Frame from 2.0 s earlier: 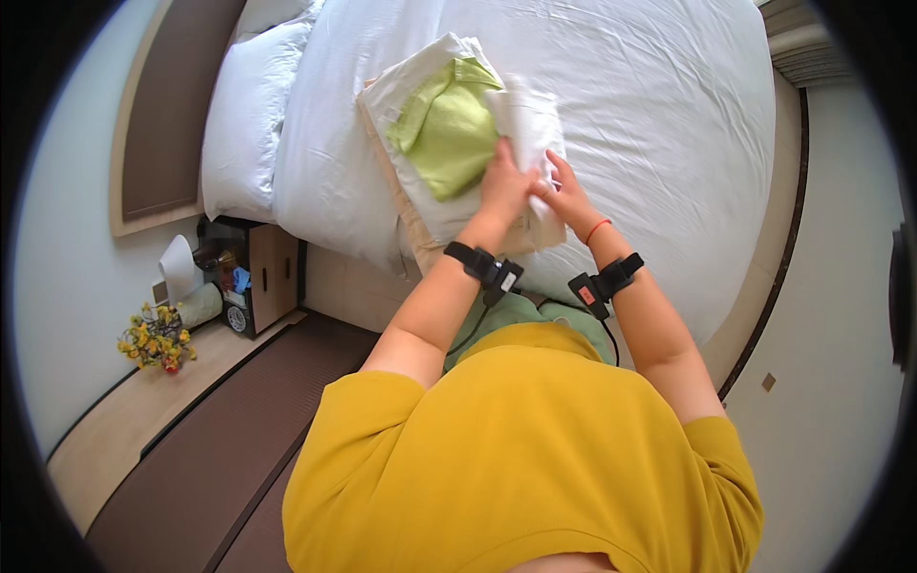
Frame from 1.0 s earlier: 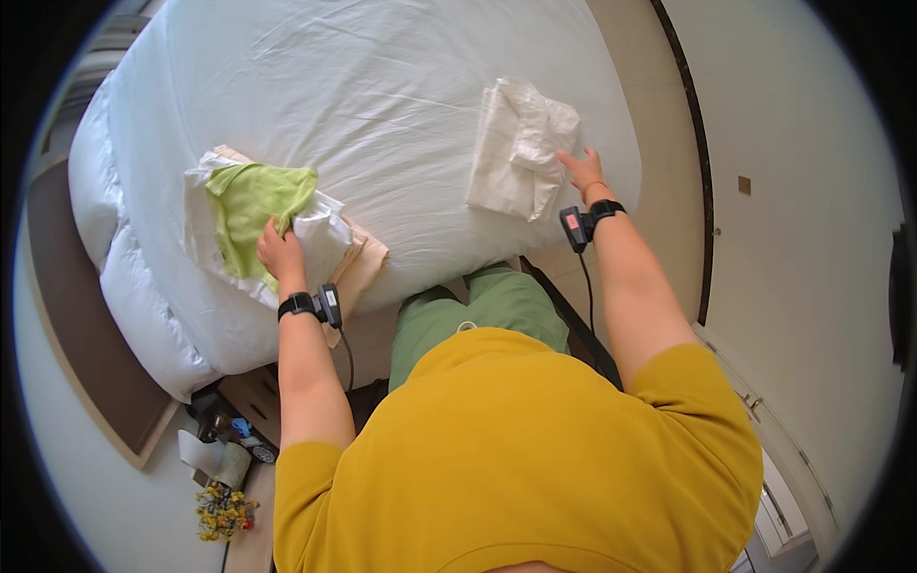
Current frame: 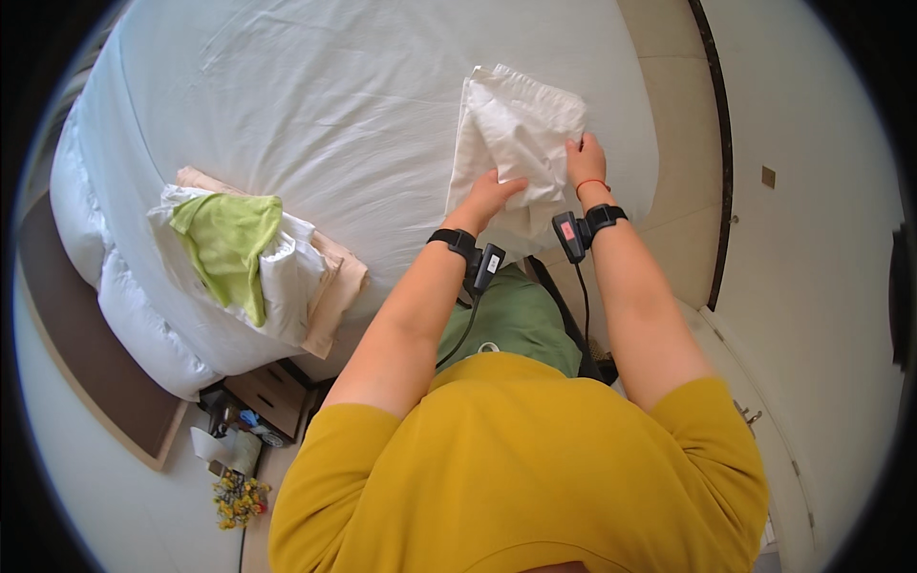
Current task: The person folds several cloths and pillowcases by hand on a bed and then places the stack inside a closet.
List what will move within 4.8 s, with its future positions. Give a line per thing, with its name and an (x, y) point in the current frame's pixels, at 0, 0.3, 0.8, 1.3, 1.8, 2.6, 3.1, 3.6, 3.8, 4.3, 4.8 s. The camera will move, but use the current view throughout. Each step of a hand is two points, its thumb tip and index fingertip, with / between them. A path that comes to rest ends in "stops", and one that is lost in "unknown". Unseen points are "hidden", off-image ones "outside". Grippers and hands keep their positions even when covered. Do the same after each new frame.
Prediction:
small off-white pillowcase: (519, 143) (534, 148) (512, 167) (509, 173) (384, 342) (384, 342) hidden hidden hidden hidden hidden
lime green cloth: (229, 248) (229, 248) (229, 248) (229, 248) (227, 276) (412, 188) (500, 156) (507, 187) (454, 214) stops
large white folded sheet: (287, 279) (287, 279) (287, 279) (287, 279) (287, 279) (287, 279) (287, 279) (287, 279) (248, 270) (250, 296) (232, 298)
left hand: (529, 179)/(517, 176) (495, 214)/(473, 200) (490, 207)/(482, 202) (414, 248)/(380, 227) (249, 307)/(247, 298) (379, 271)/(397, 253) (439, 191)/(412, 177) (397, 233)/(349, 214) (306, 284)/(263, 273) (249, 395)/(246, 388) (223, 380)/(225, 363)
right hand: (557, 141)/(574, 142) (591, 136)/(608, 142) (569, 192)/(563, 192) (546, 219)/(565, 219) (361, 269)/(368, 269) (556, 114)/(529, 93) (547, 174)/(563, 177) (574, 182)/(606, 163) (470, 217)/(480, 194) (297, 272)/(313, 220) (255, 298)/(262, 278)

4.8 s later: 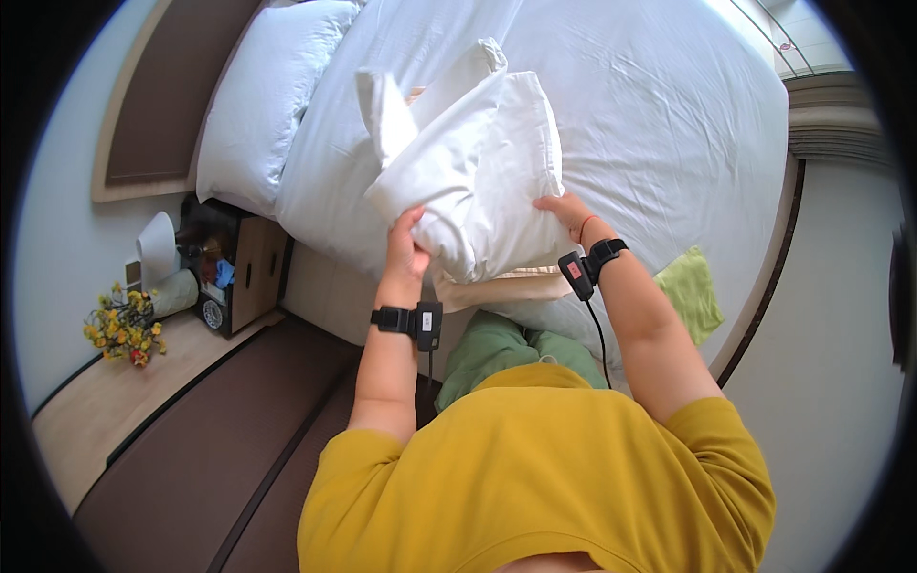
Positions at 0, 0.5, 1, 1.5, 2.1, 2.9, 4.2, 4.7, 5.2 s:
large white folded sheet: (470, 169) (603, 148) (557, 179) (570, 186) (573, 197) (584, 274) (539, 294) (550, 264) (528, 266)
left hand: (420, 207)/(424, 199) (492, 122)/(513, 101) (413, 199)/(400, 195) (512, 83)/(485, 62) (494, 265)/(504, 256) (471, 342)/(479, 321) (501, 249)/(480, 236) (495, 213)/(501, 218) (451, 237)/(451, 239)
right hand: (537, 203)/(538, 196) (727, 215)/(722, 203) (648, 261)/(655, 259) (599, 286)/(595, 276) (670, 201)/(655, 216) (667, 321)/(654, 311) (540, 425)/(540, 433) (565, 360)/(563, 376) (593, 323)/(590, 346)

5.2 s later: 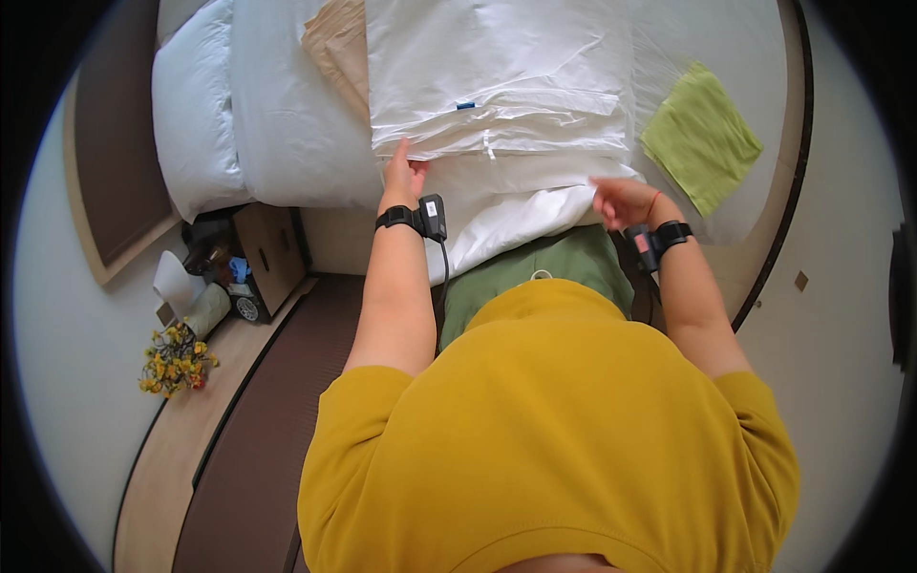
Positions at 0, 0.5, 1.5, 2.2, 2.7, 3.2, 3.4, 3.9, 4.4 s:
large white folded sheet: (499, 136) (495, 130) (503, 140) (502, 144) (501, 158) (507, 151) (507, 151) (494, 163) (480, 152)
left hand: (404, 138)/(410, 139) (401, 126)/(387, 126) (476, 107)/(473, 109) (477, 116)/(475, 117) (462, 153)/(470, 135) (438, 177)/(429, 172) (439, 195)/(428, 197) (460, 252)/(471, 252) (464, 256)/(475, 251)
right hand: (593, 177)/(599, 206) (592, 103)/(595, 107) (492, 100)/(490, 104) (492, 107)/(493, 114) (508, 141)/(481, 125) (531, 148)/(525, 137) (506, 139)/(504, 114) (477, 137)/(475, 116) (527, 251)/(527, 225)

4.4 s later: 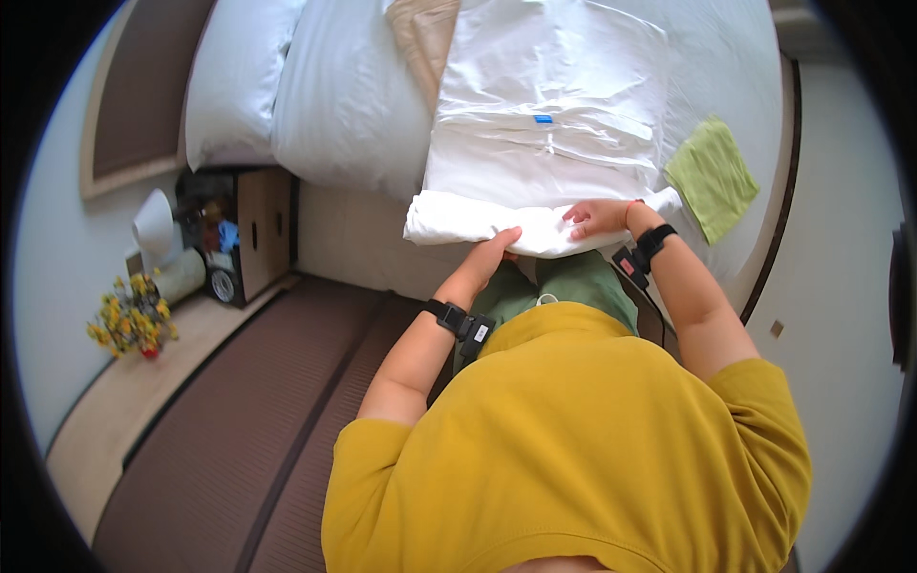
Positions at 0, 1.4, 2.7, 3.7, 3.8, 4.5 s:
large white folded sheet: (545, 136) (584, 49) (543, 45) (528, 51) (535, 49) (736, 150)
left hand: (517, 227)/(522, 230) (464, 63)/(451, 78) (452, 56)/(482, 83) (483, 112)/(469, 103) (489, 110)/(476, 105) (667, 166)/(671, 145)
right hand: (574, 238)/(568, 219) (666, 122)/(680, 129) (536, 103)/(527, 75) (568, 83)/(573, 90) (571, 78)/(575, 82) (732, 200)/(751, 203)

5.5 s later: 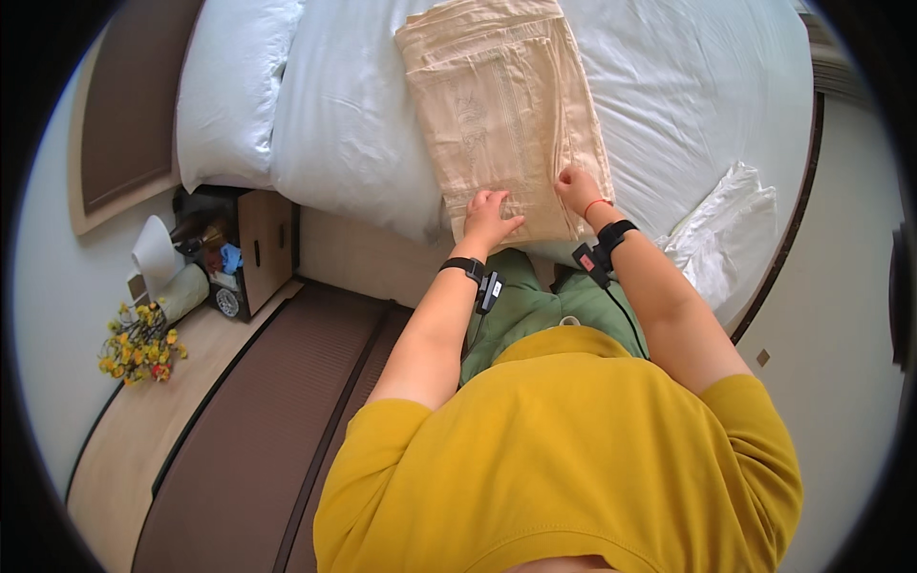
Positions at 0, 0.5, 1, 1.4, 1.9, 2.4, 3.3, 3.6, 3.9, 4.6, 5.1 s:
peach pillowcase: (502, 136) (499, 138) (490, 109) (502, 133) (518, 158) (513, 161) (541, 159) (570, 167) (559, 151) (604, 86) (588, 91)
left hand: (516, 218)/(505, 190) (442, 165)/(443, 165) (492, 152)/(492, 152) (377, 148)/(367, 123) (472, 195)/(454, 182) (438, 204)/(435, 209) (437, 127)/(433, 121) (444, 189)/(422, 193) (415, 158)/(408, 150) (428, 33)/(394, 22) (462, 182)/(469, 198)
right hand: (556, 178)/(562, 177) (553, 156)/(564, 146) (506, 124)/(511, 130) (632, 118)/(628, 107) (667, 162)/(658, 159) (604, 233)/(602, 234) (676, 118)/(671, 110) (706, 160)/(702, 159) (696, 179)/(691, 170) (740, 132)/(743, 131) (697, 189)/(677, 190)

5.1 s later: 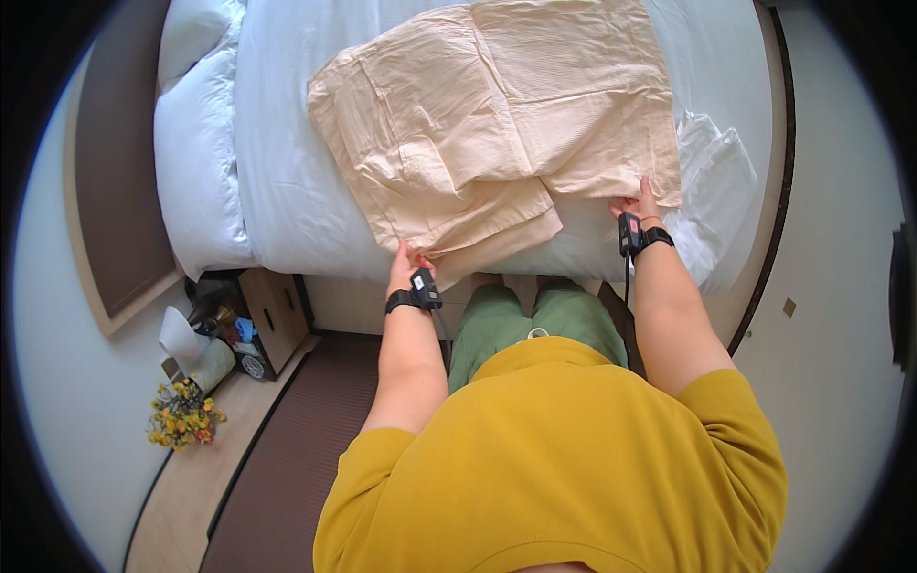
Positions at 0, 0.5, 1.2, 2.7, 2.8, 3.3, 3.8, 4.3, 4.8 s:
peach pillowcase: (502, 115) (518, 144) (525, 113) (427, 162) (405, 121) (220, 40) (467, 231) (458, 162) (441, 159)
left hand: (418, 230)/(429, 243) (347, 257)/(346, 260) (552, 178)/(536, 147) (134, 219)/(123, 202) (152, 150)/(156, 138) (90, 273)/(79, 252) (388, 316)/(388, 315) (348, 172)/(352, 171) (372, 174)/(358, 174)
right hand: (660, 176)/(641, 181) (733, 187)/(722, 184) (559, 149)/(547, 119) unknown

